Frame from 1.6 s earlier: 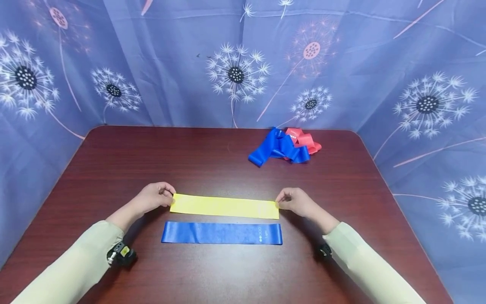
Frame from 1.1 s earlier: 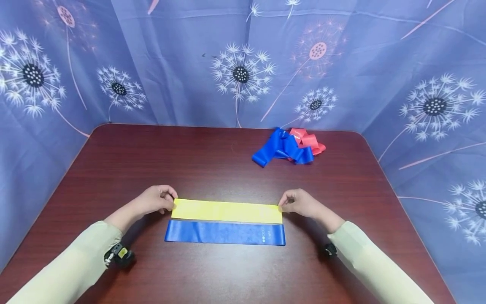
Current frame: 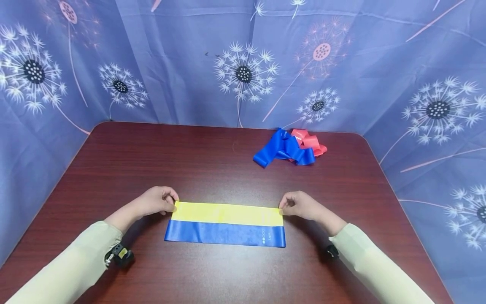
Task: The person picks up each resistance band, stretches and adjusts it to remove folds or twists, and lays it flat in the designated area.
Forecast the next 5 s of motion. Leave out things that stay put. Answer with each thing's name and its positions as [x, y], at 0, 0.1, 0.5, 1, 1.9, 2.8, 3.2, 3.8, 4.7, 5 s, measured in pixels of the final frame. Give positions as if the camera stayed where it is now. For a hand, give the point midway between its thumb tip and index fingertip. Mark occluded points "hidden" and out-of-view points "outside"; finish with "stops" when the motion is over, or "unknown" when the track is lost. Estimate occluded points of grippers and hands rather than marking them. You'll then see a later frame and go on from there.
blue resistance band: [271, 149] [271, 149] [271, 149] [271, 149] [271, 149] [271, 149] [271, 149] [272, 149] [265, 159] [255, 163]
blue resistance band: [294, 150] [294, 150] [294, 150] [294, 150] [294, 150] [288, 149] [288, 150] [286, 149] [269, 141] [268, 142]
left hand: [180, 207] [180, 208] [181, 203] [187, 187] [208, 167] [228, 158] [239, 155] [258, 154] [252, 163] [236, 170]
right hand: [283, 211] [282, 211] [280, 210] [284, 180] [302, 154] [298, 152] [298, 153] [288, 146] [284, 149] [287, 152]

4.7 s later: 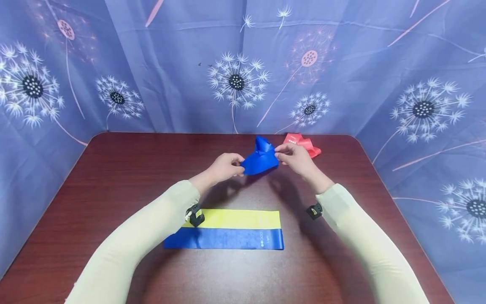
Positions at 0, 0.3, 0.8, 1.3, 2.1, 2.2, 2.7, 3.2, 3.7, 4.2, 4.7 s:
blue resistance band: [260, 163] [250, 167] [233, 175] [233, 174] [229, 173] [229, 173] [225, 169] [228, 170] [229, 177] [234, 182] [234, 184]
blue resistance band: [263, 145] [261, 146] [256, 152] stops
left hand: [247, 167] [231, 175] [202, 177] [196, 176] [196, 169] [196, 169] [182, 167] [182, 168] [185, 170] [189, 173] [193, 178]
right hand: [278, 152] [281, 155] [268, 156] [271, 163] [268, 171] [268, 172] [271, 168] [278, 172] [281, 173] stops

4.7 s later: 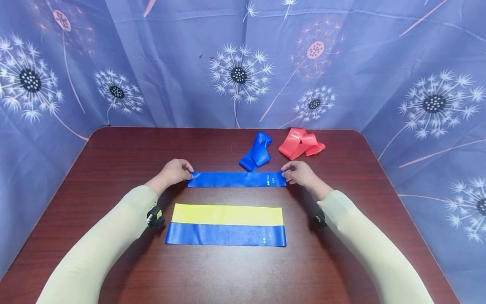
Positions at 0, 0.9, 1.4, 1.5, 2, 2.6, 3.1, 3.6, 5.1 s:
blue resistance band: [236, 180] [233, 179] [232, 180] [232, 180] [230, 182] [230, 184] [231, 188] [230, 192] [229, 197]
left hand: [194, 175] [190, 173] [189, 174] [189, 174] [186, 175] [186, 177] [186, 181] [184, 185] [182, 192]
right hand: [285, 172] [283, 173] [283, 175] [284, 176] [282, 178] [283, 181] [284, 184] [284, 188] [283, 194]

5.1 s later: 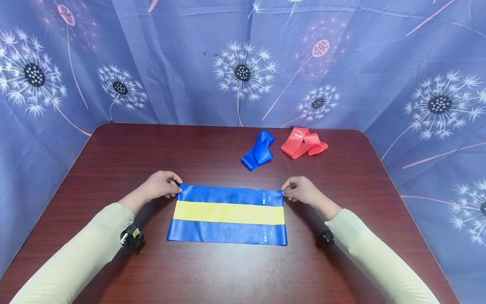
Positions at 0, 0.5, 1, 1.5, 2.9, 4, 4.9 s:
blue resistance band: [260, 151] [260, 151] [260, 151] [260, 151] [259, 151] [277, 151] [255, 161]
left hand: [184, 189] [185, 189] [184, 184] [188, 176] [224, 162] [245, 161] [217, 150]
right hand: [285, 193] [285, 194] [284, 186] [282, 173] [271, 154] [308, 136] [300, 159]

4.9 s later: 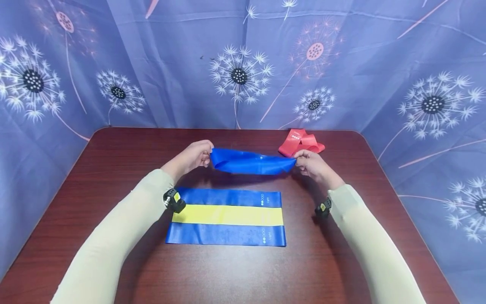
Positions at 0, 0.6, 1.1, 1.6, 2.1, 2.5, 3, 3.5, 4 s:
blue resistance band: [253, 163] [244, 170] [244, 170] [243, 172] [236, 178] [238, 177] [238, 176] [237, 175] [239, 167]
left hand: [215, 152] [213, 168] [212, 167] [204, 163] [205, 162] [238, 168] [234, 168] [230, 166] [219, 143]
right hand: [297, 161] [280, 165] [274, 166] [281, 167] [274, 175] [272, 173] [272, 180] [272, 183] [265, 184]

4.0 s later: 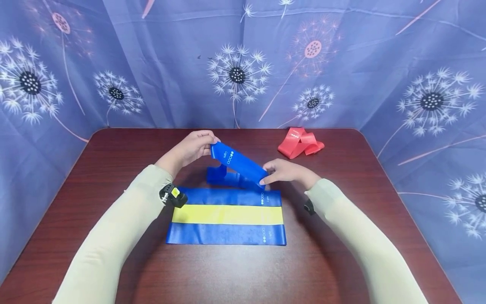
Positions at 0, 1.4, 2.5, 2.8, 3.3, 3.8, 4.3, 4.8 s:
blue resistance band: [238, 166] [230, 173] [231, 176] [230, 177] [230, 179] stops
left hand: [218, 143] [190, 167] [189, 169] [188, 171] [187, 172] stops
right hand: [265, 183] [276, 174] [278, 172] [278, 173] [279, 176] stops

